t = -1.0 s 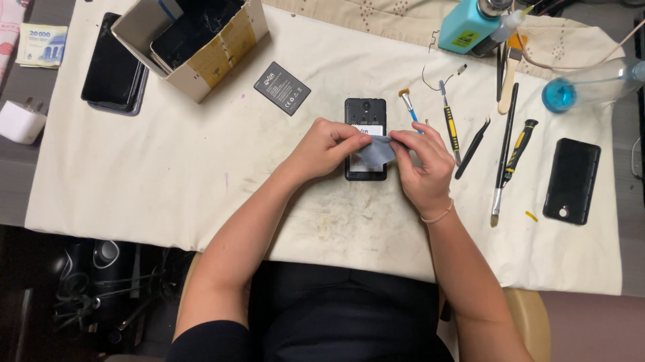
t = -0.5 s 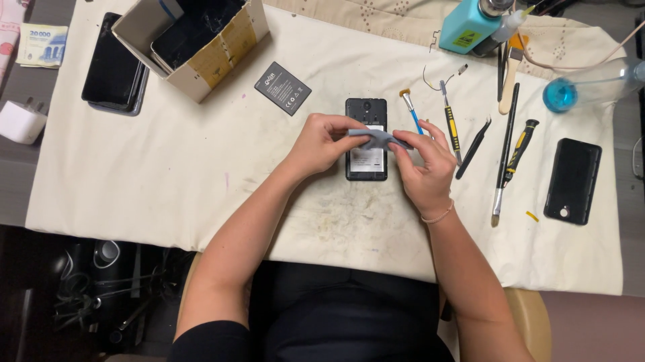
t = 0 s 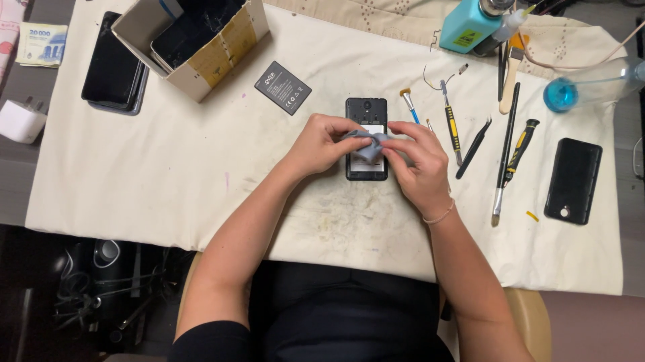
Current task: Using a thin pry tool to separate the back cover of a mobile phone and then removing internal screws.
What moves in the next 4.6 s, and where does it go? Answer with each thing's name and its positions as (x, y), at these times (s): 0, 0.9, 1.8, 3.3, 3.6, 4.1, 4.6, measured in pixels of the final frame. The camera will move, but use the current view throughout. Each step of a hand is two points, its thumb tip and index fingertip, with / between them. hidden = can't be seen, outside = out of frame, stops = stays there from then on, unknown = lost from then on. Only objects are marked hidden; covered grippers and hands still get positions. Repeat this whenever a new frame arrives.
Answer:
blue-gray cleaning cloth: (369, 145) (258, 114) stops
black and yellow screwdriver: (519, 152) (519, 152) (473, 80) (409, 66) (394, 71) (408, 63) (407, 86)
left hand: (367, 142)/(372, 138) (352, 183)/(355, 96) (355, 185)/(344, 93) (354, 184)/(344, 95) (353, 185)/(342, 91) (404, 73)/(421, 34) (390, 83)/(427, 56)
right hand: (383, 145)/(384, 143) (542, 143)/(546, 132) (465, 83)/(529, 64) (402, 66)/(426, 40) (396, 72)/(405, 46) (400, 73)/(428, 36) (396, 83)/(402, 82)

